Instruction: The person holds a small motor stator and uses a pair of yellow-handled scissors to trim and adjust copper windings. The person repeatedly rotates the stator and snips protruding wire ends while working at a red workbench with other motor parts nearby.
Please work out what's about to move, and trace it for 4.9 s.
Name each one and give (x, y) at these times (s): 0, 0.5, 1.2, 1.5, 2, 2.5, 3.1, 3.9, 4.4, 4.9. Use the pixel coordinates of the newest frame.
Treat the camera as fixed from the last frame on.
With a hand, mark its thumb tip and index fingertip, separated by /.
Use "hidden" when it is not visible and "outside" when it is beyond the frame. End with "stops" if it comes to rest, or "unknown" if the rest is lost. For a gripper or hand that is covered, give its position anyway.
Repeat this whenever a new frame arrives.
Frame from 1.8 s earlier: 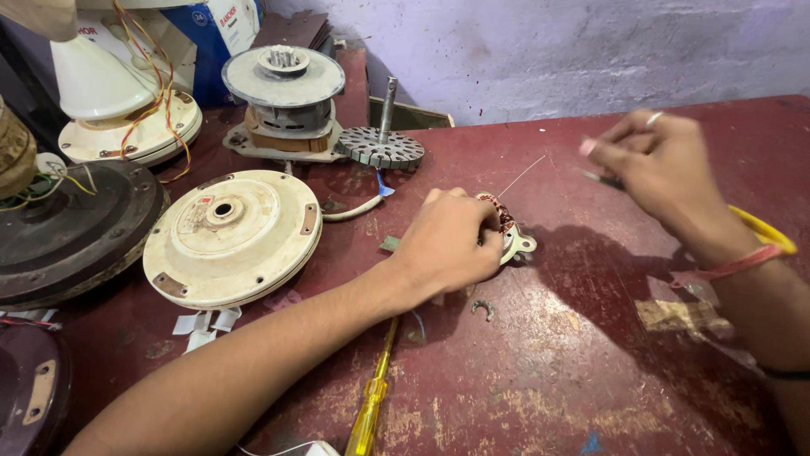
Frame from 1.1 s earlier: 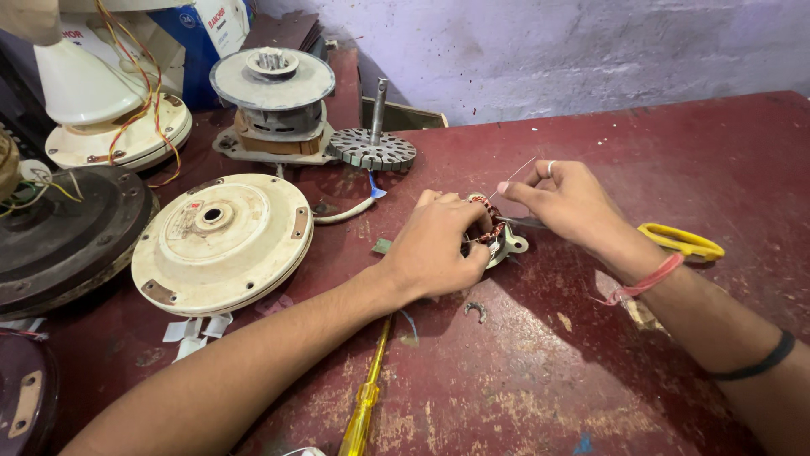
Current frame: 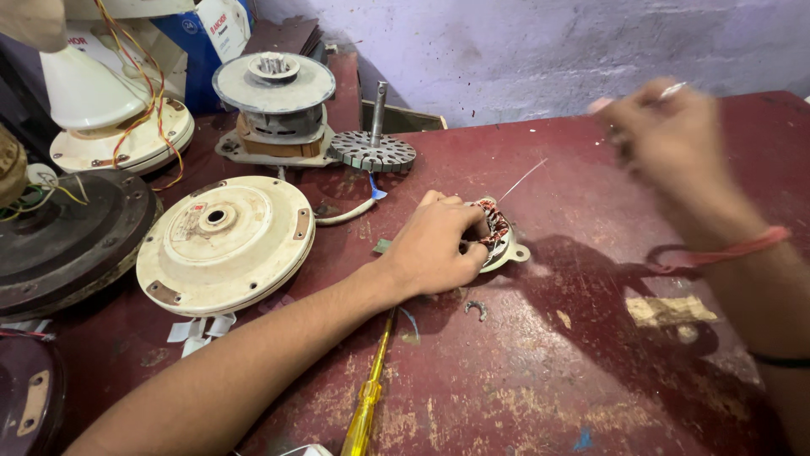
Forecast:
small motor stator with copper windings: (486, 234) (473, 233) (473, 230) (474, 231) (470, 232) (465, 222) stops
yellow-handled scissors: (625, 216) (672, 193) (654, 202) (657, 201) (652, 224) (615, 241) (604, 229) (592, 239) (608, 226) (613, 238)
left hand: (475, 247)/(478, 240) (450, 253)/(466, 238) (491, 237)/(486, 224) (491, 219)/(489, 216) (485, 242)/(476, 206) (479, 239)/(466, 230) (481, 245)/(465, 232) stops
right hand: (602, 115)/(612, 124) (597, 122)/(606, 129) (579, 136)/(592, 143) (582, 133)/(591, 139) (542, 210)/(559, 218) (498, 231)/(521, 231) (495, 228)/(518, 225) (497, 216)/(512, 219) (527, 173)/(537, 183) (504, 224)/(527, 229)

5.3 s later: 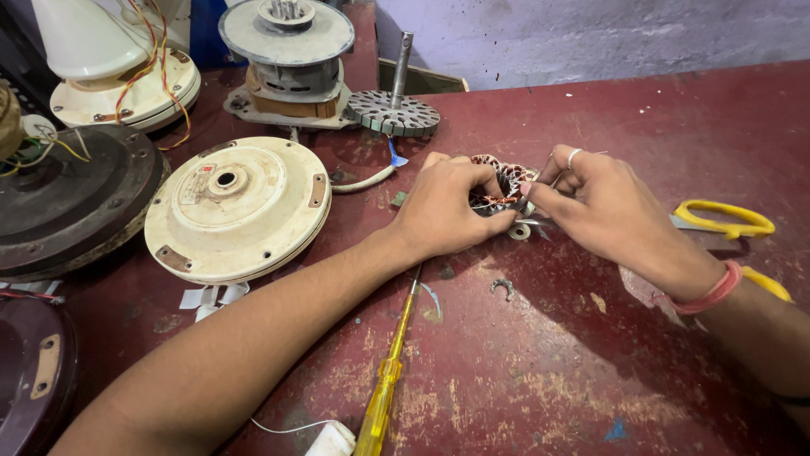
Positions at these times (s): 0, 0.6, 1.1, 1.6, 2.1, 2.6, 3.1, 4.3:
small motor stator with copper windings: (496, 190) (498, 194) (497, 193) (498, 192) (497, 192) (494, 180) (488, 170) (507, 181)
yellow-handled scissors: (639, 222) (716, 187) (641, 215) (653, 207) (719, 115) (719, 161) (689, 176) (684, 179)
left hand: (511, 216)/(490, 205) (515, 221)/(492, 204) (514, 221)/(490, 206) (514, 220)/(488, 204) (516, 224)/(493, 203) (485, 209)/(494, 183) (518, 225)/(508, 214) (497, 199)/(515, 178)
right hand: (535, 188)/(549, 197) (621, 142)/(633, 147) (535, 193)/(549, 197) (553, 177)/(557, 182) (723, 51)/(734, 73) (623, 129)/(640, 133) (600, 137)/(616, 144) (596, 136)/(611, 143)

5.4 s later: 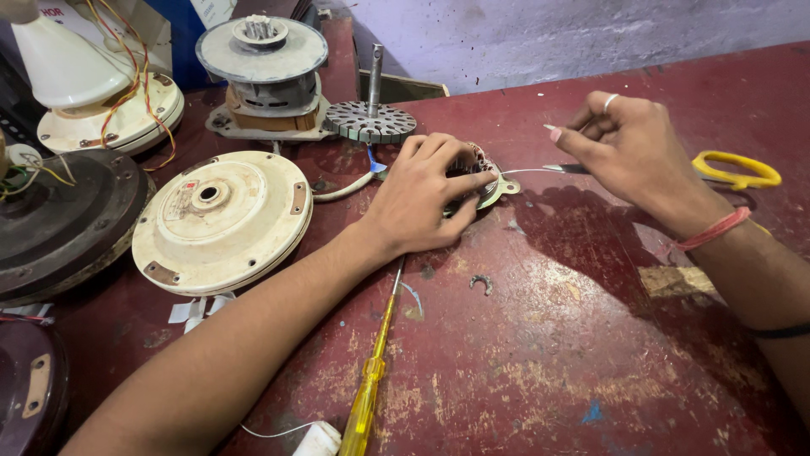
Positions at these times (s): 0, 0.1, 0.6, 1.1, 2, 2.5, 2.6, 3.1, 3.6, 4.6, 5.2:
small motor stator with copper windings: (472, 176) (471, 176) (463, 181) (461, 182) (466, 182) (468, 187) (472, 193) (475, 181) (470, 184) (477, 179) (496, 176)
yellow-handled scissors: (645, 171) (656, 164) (637, 215) (596, 206) (662, 145) (660, 162) (650, 161) (598, 193) (604, 189) (593, 183) (593, 178)
left hand: (472, 204)/(490, 178) (478, 196)/(481, 174) (460, 198)/(460, 190) (458, 197)/(454, 185) (461, 198)/(452, 187) (454, 203)/(455, 197) (453, 194)/(454, 191) (454, 171)/(453, 159) (456, 176)/(413, 134) (431, 168)/(433, 163) (468, 170)/(480, 138)
right hand: (565, 136)/(578, 142) (577, 116)/(588, 125) (518, 205)/(531, 207) (486, 200)/(512, 188) (614, 76)/(634, 90) (583, 100)/(596, 113) (574, 123)/(589, 124) (510, 192)/(521, 192) (514, 181)/(531, 183) (501, 186)/(521, 174) (499, 185)/(512, 169)

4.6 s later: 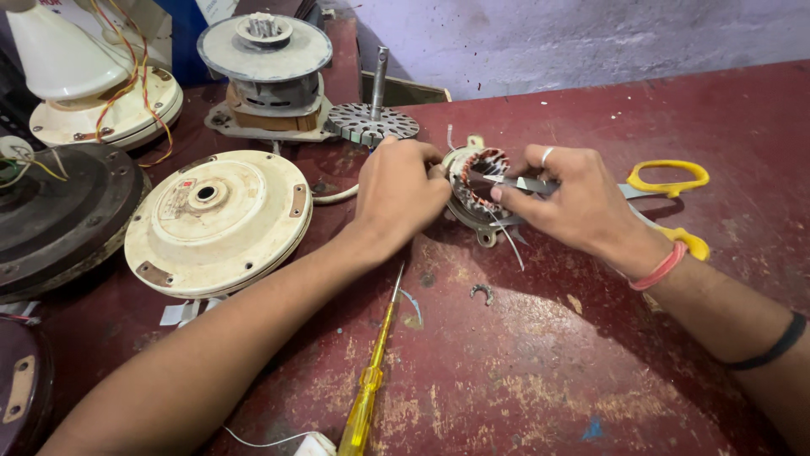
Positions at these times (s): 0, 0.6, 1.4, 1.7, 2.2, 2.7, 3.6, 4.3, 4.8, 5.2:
small motor stator with copper windings: (480, 185) (498, 183) (494, 196) (492, 196) (496, 198) (482, 193) (492, 198) stops
yellow-handled scissors: (595, 194) (595, 189) (624, 161) (629, 165) (624, 169) (739, 123) (622, 172) (608, 192) (657, 165) (624, 187)
left hand: (434, 173)/(436, 167) (471, 176)/(484, 144) (473, 153)/(493, 133) (482, 151)/(503, 135) (488, 158)/(513, 135) (465, 152)/(483, 130) (488, 158)/(511, 136) (479, 150)/(501, 169) (472, 153)/(495, 172) (480, 151)/(498, 143)
right hand: (503, 193)/(524, 182) (502, 192)/(515, 177) (504, 187)/(526, 172) (500, 193)/(521, 176) (510, 188)/(533, 170) (636, 96)/(650, 103) (511, 181)/(544, 163) (513, 169)/(536, 176) (558, 144)/(592, 135) (514, 181)/(551, 175)

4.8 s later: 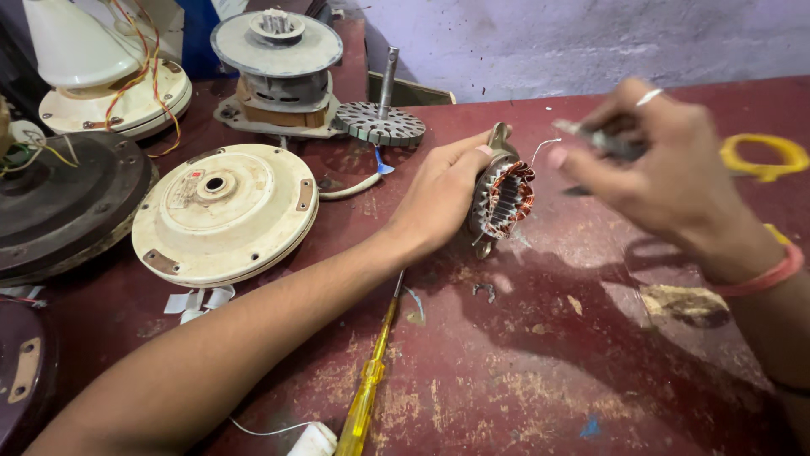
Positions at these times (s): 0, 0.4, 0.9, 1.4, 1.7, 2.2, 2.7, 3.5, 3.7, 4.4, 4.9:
small motor stator with copper windings: (502, 195) (502, 200) (512, 200) (517, 205) (511, 209) (511, 207) (511, 202) (511, 200) (512, 201) (516, 198) (524, 202)
yellow-handled scissors: (671, 167) (638, 189) (654, 185) (686, 153) (667, 161) (648, 173) (692, 162) (652, 180) (645, 183) (632, 191) (723, 151)
left hand: (485, 151)/(507, 171) (494, 150)/(511, 142) (498, 155)/(516, 147) (514, 165)/(541, 146) (512, 162)/(541, 144) (513, 160)/(541, 144) (510, 154)/(536, 142) (504, 154)/(532, 145) (507, 156)/(534, 143) (512, 155)/(532, 147) (525, 162)/(534, 149)
right hand: (571, 145)/(605, 137) (527, 181)/(564, 176) (552, 163)/(577, 174) (574, 173)/(606, 162) (545, 199)/(571, 186) (544, 199)/(560, 184) (579, 164)/(602, 161) (553, 187)/(567, 190) (548, 192)/(571, 195) (546, 170)/(553, 176) (718, 55)/(726, 96)

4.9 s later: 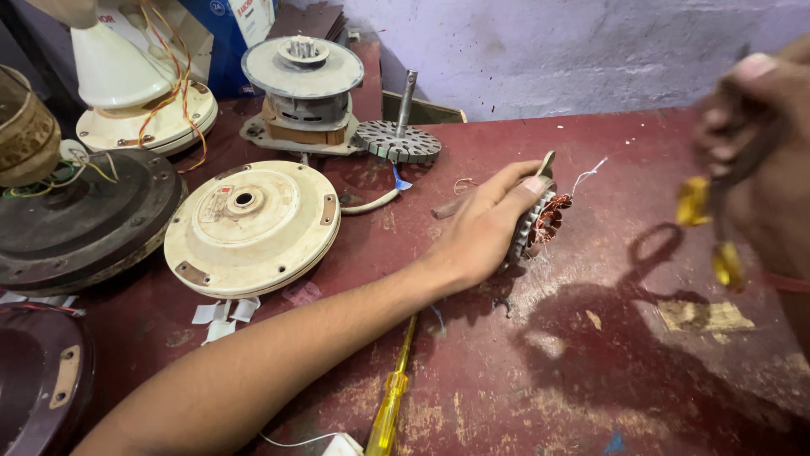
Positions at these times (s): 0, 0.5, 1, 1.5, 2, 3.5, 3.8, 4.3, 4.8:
small motor stator with copper windings: (537, 218) (537, 209) (533, 207) (523, 209) (535, 221) (520, 222) (516, 222) (523, 224) (514, 222)
yellow-handled scissors: (732, 171) (679, 190) (653, 206) (797, 170) (675, 176) (650, 200) (643, 203) (653, 200) (695, 170)
left hand: (538, 180)/(546, 166) (552, 206)/(529, 189) (552, 206)/(524, 184) (531, 186)/(519, 181) (528, 188)/(552, 183) (509, 181)/(529, 190) (508, 179)/(527, 191) (518, 184)/(532, 191) (514, 185)/(521, 175)
right hand: (723, 81)/(732, 119) (594, 193)/(603, 184) (565, 195)/(581, 204) (736, 89)/(741, 111) (596, 211)/(597, 186) (564, 210)/(597, 205) (559, 207)/(591, 211) (565, 192)/(590, 202) (646, 128)/(647, 127)

